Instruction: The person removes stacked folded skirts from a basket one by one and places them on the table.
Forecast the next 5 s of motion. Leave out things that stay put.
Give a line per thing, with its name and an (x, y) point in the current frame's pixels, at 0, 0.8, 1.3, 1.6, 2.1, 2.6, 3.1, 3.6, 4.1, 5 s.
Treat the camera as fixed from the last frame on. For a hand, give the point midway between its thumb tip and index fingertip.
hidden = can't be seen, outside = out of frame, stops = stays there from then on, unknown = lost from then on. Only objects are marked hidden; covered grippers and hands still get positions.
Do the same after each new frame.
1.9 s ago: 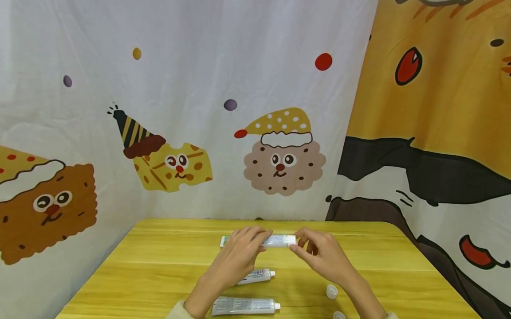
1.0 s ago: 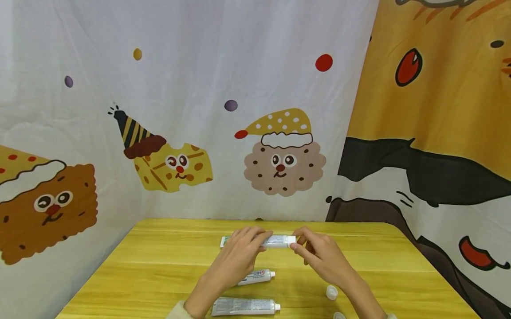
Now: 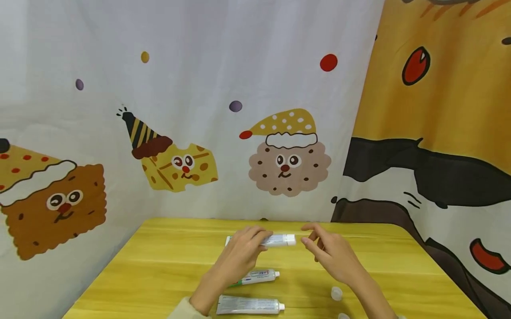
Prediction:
silver-white toothpaste tube: (264, 240) (259, 252) stops
white toothpaste cap: (291, 239) (277, 252) stops
white toothpaste cap: (337, 293) (337, 293) (337, 293) (337, 293) (337, 293) (337, 293) (337, 293) (337, 292) (338, 291) (337, 283)
left hand: (271, 243) (261, 255) (263, 256) (261, 257) (261, 259) (265, 254) (266, 270) (262, 276) (258, 283) (258, 275)
right hand: (300, 237) (305, 239) (305, 239) (306, 238) (306, 239) (306, 245) (317, 269) (331, 294) (336, 299) (331, 288)

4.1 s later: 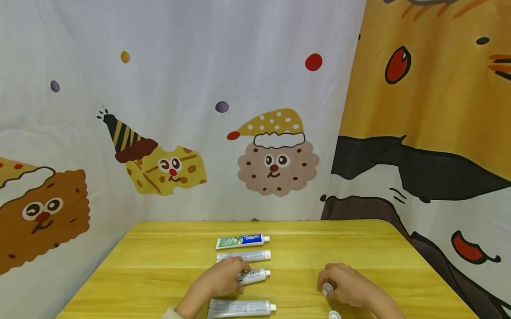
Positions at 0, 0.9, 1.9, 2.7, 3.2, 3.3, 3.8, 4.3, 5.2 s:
green and white toothpaste tube: (243, 279) (244, 276) (253, 255) (259, 253) stops
white toothpaste cap: (327, 289) (327, 281) (313, 257) (305, 243) (301, 240) (299, 239) (293, 246) stops
left hand: (249, 284) (249, 277) (260, 256) (267, 255) stops
right hand: (325, 297) (321, 286) (307, 260) (300, 245) (299, 239) (298, 240) (294, 247) stops

